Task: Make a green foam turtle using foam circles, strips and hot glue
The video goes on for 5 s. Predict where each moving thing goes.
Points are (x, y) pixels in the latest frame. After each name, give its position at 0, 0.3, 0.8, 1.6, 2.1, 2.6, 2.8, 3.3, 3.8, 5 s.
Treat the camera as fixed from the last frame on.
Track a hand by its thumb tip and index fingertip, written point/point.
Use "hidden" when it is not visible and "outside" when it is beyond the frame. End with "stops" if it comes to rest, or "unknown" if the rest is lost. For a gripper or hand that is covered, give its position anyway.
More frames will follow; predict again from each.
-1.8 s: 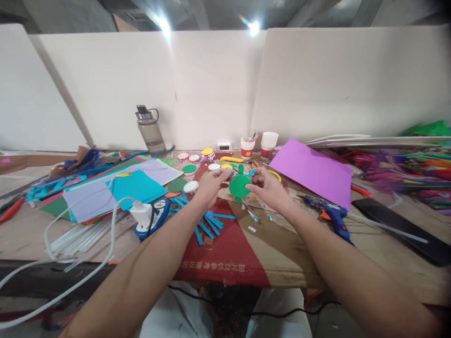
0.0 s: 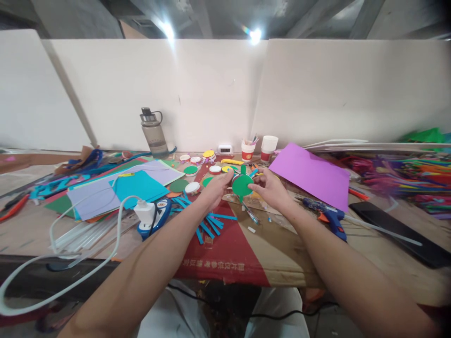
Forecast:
green foam turtle: (242, 186) (241, 184) (222, 169) (211, 164) (224, 171) (233, 174) (236, 178) (239, 182) (232, 175) (230, 170)
blue hot glue gun: (328, 215) (328, 215) (328, 215) (328, 215) (328, 215) (328, 215) (328, 215) (328, 215) (328, 215) (344, 196)
short blue foam strip: hidden hidden (247, 192) (252, 186) (254, 185) hidden hidden hidden hidden (246, 193)
left hand: (236, 171)/(240, 181) (245, 184)/(242, 182) (226, 169)/(220, 167) (213, 162)/(209, 162) (226, 170)/(220, 168) (235, 175)/(225, 174) (240, 182)/(232, 177) (243, 184)/(238, 182) (235, 175)/(229, 173) (233, 174)/(226, 170)
right hand: (248, 186)/(252, 173) (249, 182)/(252, 171) (258, 188)/(256, 190) (258, 187)/(256, 192) (259, 186)/(257, 190) (255, 189)/(256, 194) (251, 177)/(251, 183) (246, 183)/(253, 190) (261, 175)/(258, 177) (340, 215)/(342, 208)

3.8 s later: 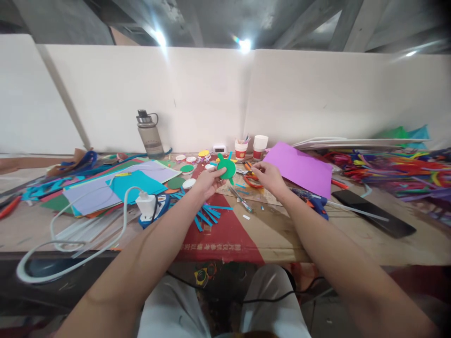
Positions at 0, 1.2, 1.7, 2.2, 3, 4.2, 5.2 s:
blue hot glue gun: (315, 201) (323, 182) (270, 153) (268, 158) (269, 160) stops
right hand: (253, 169)/(251, 172) (322, 199)/(324, 194) (262, 170)/(267, 161) (263, 173)/(264, 167) (265, 174)/(267, 169) (264, 174)/(270, 173) (268, 173)/(266, 162)

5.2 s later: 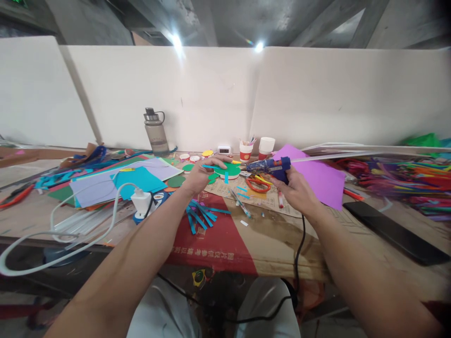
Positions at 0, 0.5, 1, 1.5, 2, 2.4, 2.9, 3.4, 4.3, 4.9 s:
blue hot glue gun: (273, 167) (289, 171) (325, 203) (327, 213) stops
left hand: (228, 177)/(226, 171) (228, 171)/(225, 165) (227, 170)/(225, 161) (229, 172)/(226, 164) (229, 172)/(226, 163) (229, 174)/(228, 166) (230, 175)/(228, 169) (231, 176)/(229, 169) (225, 167)/(223, 166) (227, 169)/(224, 168)
right hand: (271, 178)/(270, 166) (285, 180)/(287, 183) (325, 208)/(335, 216) (264, 189)/(263, 192) (246, 195)/(249, 197) (248, 196)/(251, 199) (247, 193)/(248, 195) stops

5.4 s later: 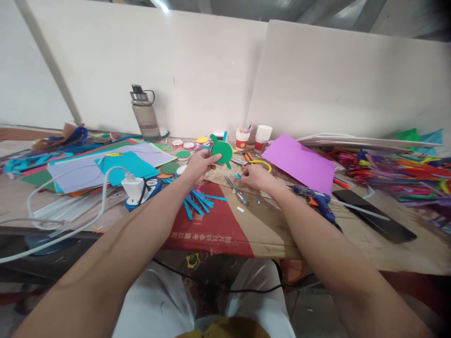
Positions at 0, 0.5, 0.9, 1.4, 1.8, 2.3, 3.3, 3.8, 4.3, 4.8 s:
green foam turtle: (221, 152) (224, 155) (224, 157) (225, 165) (225, 164) (225, 164) (221, 147) (224, 150) stops
short blue foam strip: (238, 176) (242, 166) (244, 162) (240, 159) hidden hidden (238, 159) (240, 161) stops
left hand: (223, 155)/(219, 155) (225, 157)/(222, 157) (228, 166)/(225, 160) (227, 167)/(223, 162) (228, 167)/(223, 162) (227, 170)/(223, 161) (225, 158)/(223, 154) stops
right hand: (243, 180)/(244, 183) (243, 169)/(245, 170) (243, 164)/(244, 165) (245, 159)/(243, 160) (243, 160)/(239, 162) (241, 162)/(235, 164) (246, 152)/(235, 154) (245, 149)/(234, 158) stops

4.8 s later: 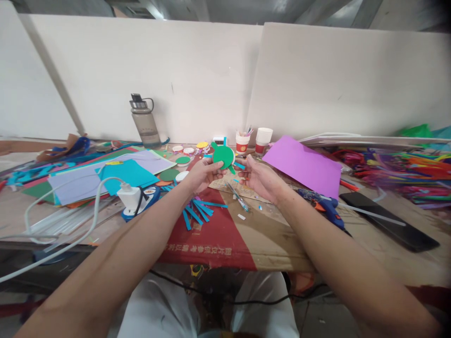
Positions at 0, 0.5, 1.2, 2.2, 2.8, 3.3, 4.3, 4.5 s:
green foam turtle: (223, 157) (223, 157) (224, 158) (225, 160) (226, 161) (228, 165) (230, 168) (225, 164)
short blue foam strip: (240, 166) (239, 166) (240, 167) (241, 169) (241, 170) (245, 174) (239, 182) (230, 179)
left hand: (227, 164)/(224, 162) (226, 164)/(223, 163) (228, 165)/(225, 164) (228, 168)/(226, 166) (229, 168)/(227, 166) (229, 173)/(228, 168) (230, 173)/(226, 174) (226, 166)/(223, 165)
right hand: (245, 151)/(235, 160) (246, 151)/(239, 157) (245, 152)/(239, 158) (244, 151)/(238, 159) (244, 156)/(237, 159) (247, 156)/(241, 160) (248, 160)/(253, 158) (243, 164)/(249, 163)

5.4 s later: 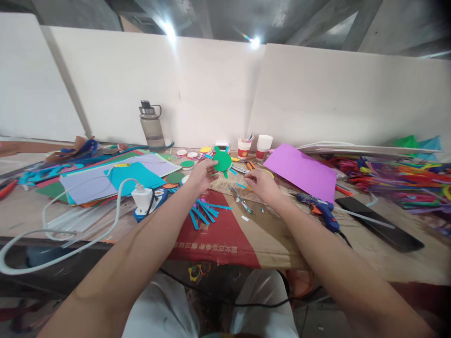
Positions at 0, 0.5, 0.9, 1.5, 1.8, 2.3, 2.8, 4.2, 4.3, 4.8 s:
green foam turtle: (222, 161) (220, 157) (221, 157) (223, 156) (219, 155) (219, 157) (218, 155) stops
blue hot glue gun: (322, 208) (321, 208) (321, 208) (335, 180) (286, 150) (269, 162) hidden (265, 166) stops
right hand: (247, 180)/(244, 182) (283, 187)/(281, 186) (320, 219)/(328, 212) (321, 198)/(328, 193) (272, 168)/(279, 163) (259, 172)/(263, 168) unknown

